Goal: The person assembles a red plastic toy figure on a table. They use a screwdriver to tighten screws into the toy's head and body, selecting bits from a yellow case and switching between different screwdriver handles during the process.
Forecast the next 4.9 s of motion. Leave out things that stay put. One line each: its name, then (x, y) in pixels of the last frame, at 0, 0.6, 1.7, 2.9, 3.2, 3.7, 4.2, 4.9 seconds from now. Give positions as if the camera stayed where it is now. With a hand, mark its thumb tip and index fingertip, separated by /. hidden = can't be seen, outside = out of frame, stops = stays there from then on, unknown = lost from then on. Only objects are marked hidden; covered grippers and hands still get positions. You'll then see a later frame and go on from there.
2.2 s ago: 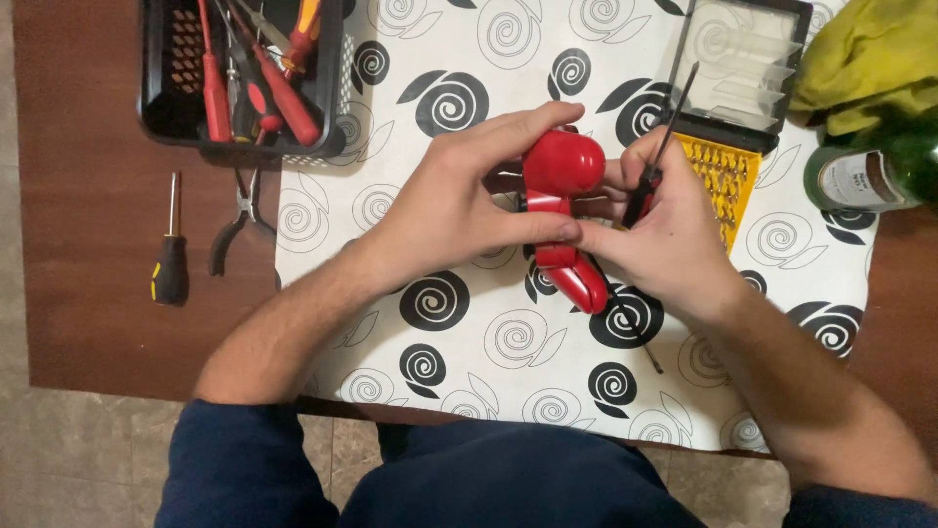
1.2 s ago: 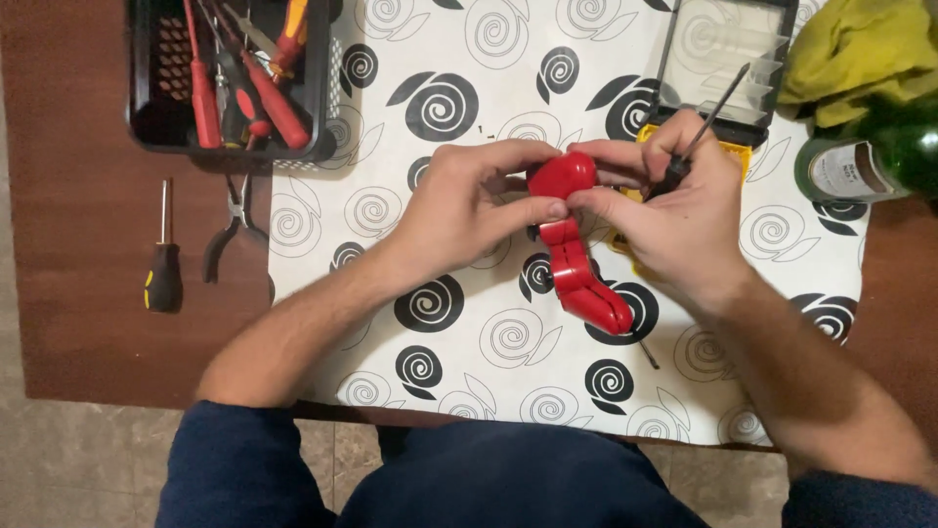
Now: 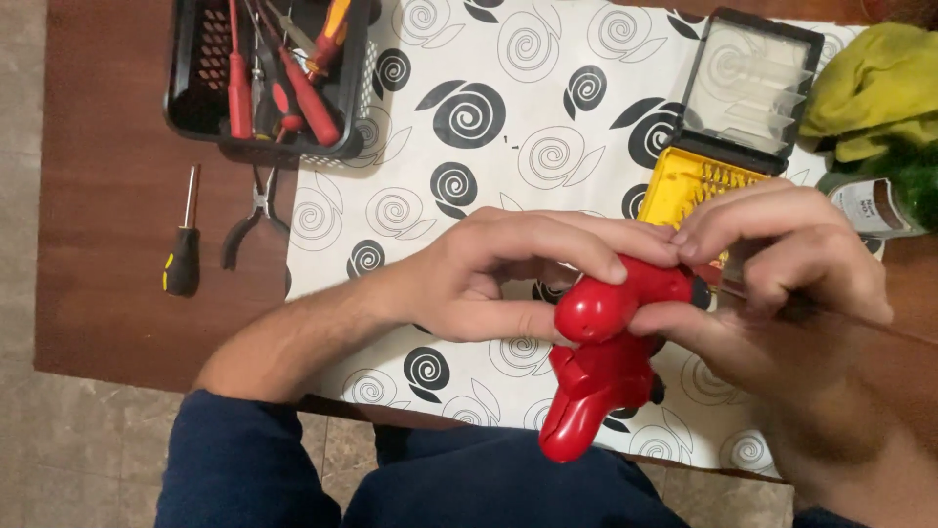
red game controller: (608, 356) (603, 368) (599, 382) (592, 377) stops
small red and black screwdriver: (806, 312) (799, 324) hidden (790, 335) stops
left hand: (581, 323)/(623, 279) (564, 332)/(610, 290) (558, 350)/(605, 310) (556, 348)/(614, 298) (555, 349)/(614, 300) stops
right hand: (634, 327)/(765, 321) (628, 332)/(762, 344) (627, 353)/(751, 362) (623, 348)/(747, 341) stops

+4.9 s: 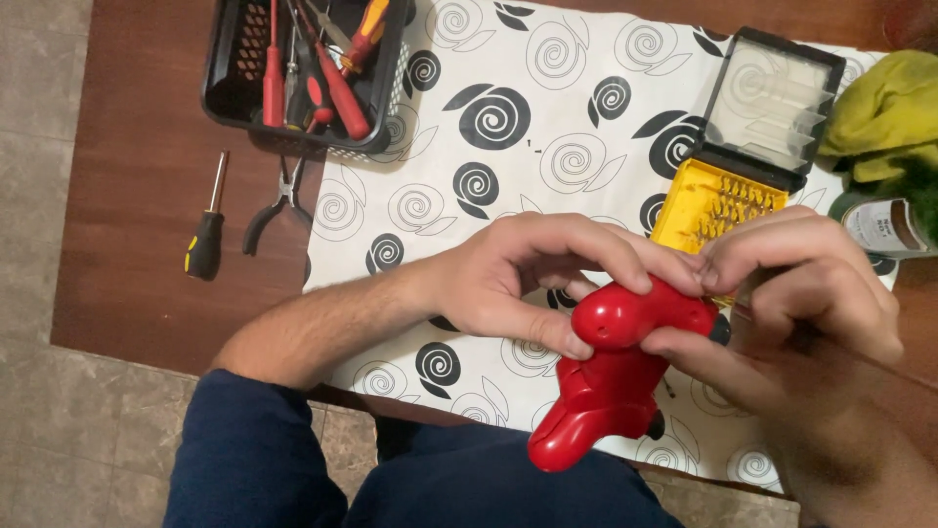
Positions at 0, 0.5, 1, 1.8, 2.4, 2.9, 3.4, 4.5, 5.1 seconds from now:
red game controller: (614, 368) (520, 313) (650, 114) (579, 188) (591, 196) (600, 207) (602, 208) (583, 185) (579, 172)
small red and black screwdriver: (813, 337) (732, 270) (808, 194) (663, 264) (616, 295) (608, 300) (607, 307) (570, 276) (580, 230)
left hand: (587, 342)/(645, 289) (605, 263)/(618, 254) (594, 298)/(631, 154) (525, 213)/(547, 176) (529, 214)/(551, 177) (531, 216)/(565, 191) (530, 218)/(567, 184) (537, 223)/(548, 179) (551, 245)/(558, 179)
right hand: (641, 344)/(769, 341) (617, 317)/(702, 287) (699, 216)/(753, 227) (663, 298)/(658, 234) (624, 318)/(626, 298) (619, 324)/(621, 302) (619, 333)/(617, 306) (587, 284)/(625, 326) (586, 245)/(583, 219)

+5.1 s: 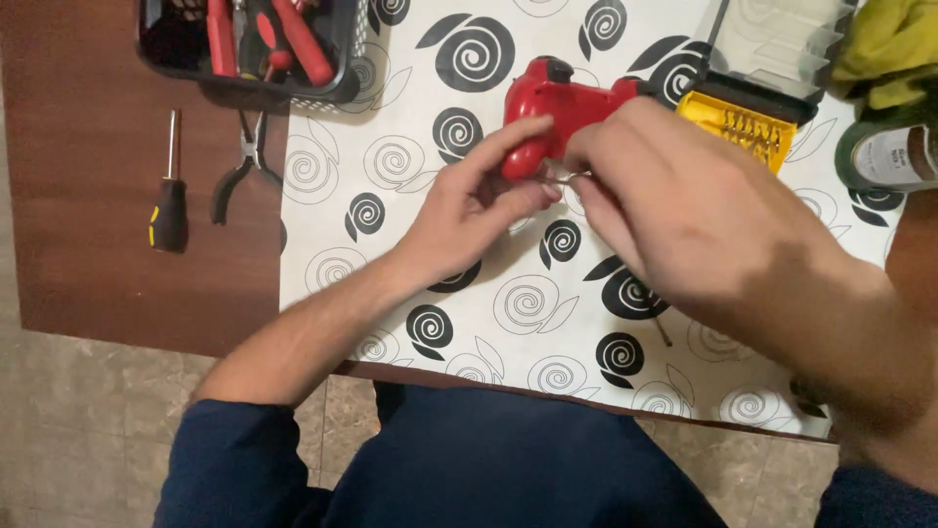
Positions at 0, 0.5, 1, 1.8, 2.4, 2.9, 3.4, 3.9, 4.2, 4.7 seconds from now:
red game controller: (572, 111) (549, 160) (486, 270) (490, 263) (487, 262) (489, 267) (490, 273) (500, 287) (498, 291) (499, 295)
small red and black screwdriver: (575, 177) (627, 179) (590, 208) (610, 190) (624, 193) (619, 199) (623, 201) (592, 224) (593, 232) (605, 221)
left hand: (544, 196)/(549, 121) (525, 210)/(527, 130) (508, 210)/(540, 192) (508, 204)/(538, 184) (508, 199)/(535, 184) (509, 207)/(538, 192) (510, 209)/(540, 199) (539, 220)/(537, 227) (541, 231)/(540, 236) (552, 221)/(547, 231)
right hand: (582, 194)/(578, 165) (679, 145)/(652, 145) (643, 239)/(614, 215) (627, 194)/(630, 196) (601, 201)/(616, 177) (609, 192)/(620, 198) (607, 209)/(627, 160) (609, 246)/(631, 242) (631, 244)/(619, 244) (621, 217)/(609, 244)

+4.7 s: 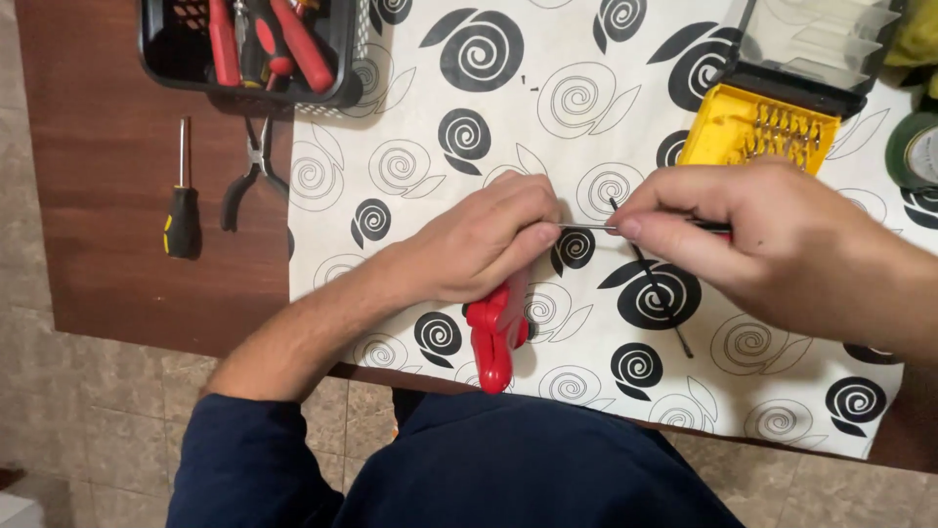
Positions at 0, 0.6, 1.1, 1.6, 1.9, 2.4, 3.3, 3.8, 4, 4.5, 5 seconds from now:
red game controller: (500, 308) (492, 310) (492, 303) (494, 307) (489, 307) (494, 311) (499, 311) (505, 305) (500, 305) (465, 356) (454, 377)
small red and black screwdriver: (616, 227) (641, 226) (602, 234) (646, 229) (600, 221) (642, 217) (644, 218) (633, 224) (629, 241) (636, 152) (629, 165)
left hand: (555, 230)/(551, 239) (546, 228)/(551, 234) (545, 226)/(545, 218) (557, 230)/(556, 230) (550, 228)/(544, 230) (551, 231)/(556, 227) (565, 231)/(568, 222) (562, 231)/(570, 211) (557, 241)/(559, 209) (529, 316)/(519, 281) (533, 337)/(517, 313)
right hand: (632, 224)/(620, 252) (637, 293)/(624, 160) (657, 226)/(632, 224) (688, 193)/(628, 212) (623, 226)/(613, 230) (628, 270)/(639, 161) (656, 198)/(669, 266) (665, 223)/(631, 233) (654, 299)/(652, 257) (643, 167)/(658, 168) (630, 182)/(640, 172)

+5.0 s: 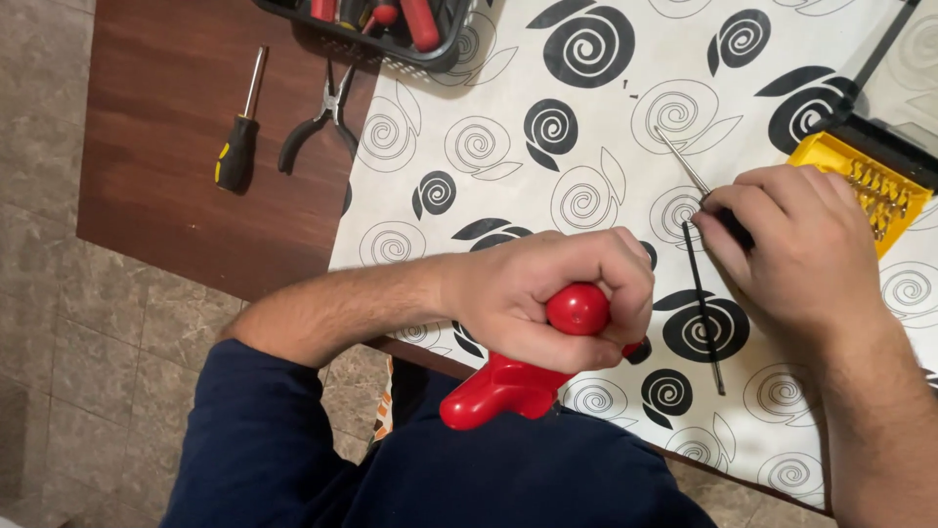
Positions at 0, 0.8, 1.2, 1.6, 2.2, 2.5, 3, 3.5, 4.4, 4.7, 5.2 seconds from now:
red game controller: (535, 373) (530, 370) (527, 371) (522, 381) (523, 383) (527, 385) (528, 385) (527, 381) (603, 299) (596, 293) (470, 276)
small red and black screwdriver: (708, 197) (701, 201) (672, 190) stops
left hand: (621, 349)/(621, 323) (615, 343)/(610, 302) (612, 346)/(610, 300) (605, 363)/(603, 312) (606, 369)/(603, 320) (608, 372)/(610, 327) (611, 372)/(613, 329) (614, 362)/(615, 323) (654, 276)/(673, 255) (627, 256)/(642, 234) (490, 250)/(504, 179)
right hand: (701, 214)/(715, 206) (691, 221)/(705, 212) (681, 228)/(697, 215) (682, 228)/(698, 216) (680, 229)/(697, 215) (682, 227)/(696, 216) (681, 229)/(697, 216) (682, 228)/(696, 217) (658, 255)/(657, 206) (639, 268)/(651, 202) (567, 190)/(549, 152)

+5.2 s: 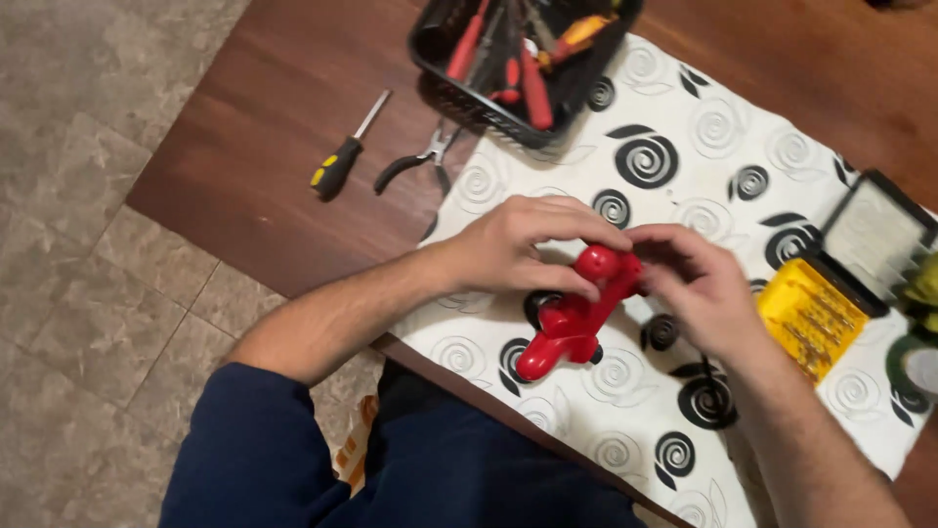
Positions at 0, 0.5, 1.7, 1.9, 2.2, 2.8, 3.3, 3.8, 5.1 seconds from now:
red game controller: (580, 314) (449, 289) (634, 342) (639, 342) (636, 348) (627, 336) (621, 330) (611, 344) (595, 273)
black and yellow screwdriver: (346, 153) (346, 153) (802, 396) (779, 400) (723, 374) (774, 363) (746, 326) (721, 307) (818, 359)
left hand: (601, 296)/(629, 245) (456, 285)/(468, 216) (655, 324)/(682, 276) (661, 330)/(688, 283) (663, 332)/(694, 293) (649, 310)/(674, 275) (644, 306)/(668, 272) (644, 310)/(661, 277) (605, 207)/(618, 205)
right hand: (635, 269)/(624, 238) (400, 164)/(380, 150) (790, 412)/(780, 369) (775, 425)/(754, 377) (707, 402)/(718, 419) (759, 393)/(818, 380) (710, 328)/(746, 317) (684, 295)/(730, 265) (806, 359)/(885, 375)

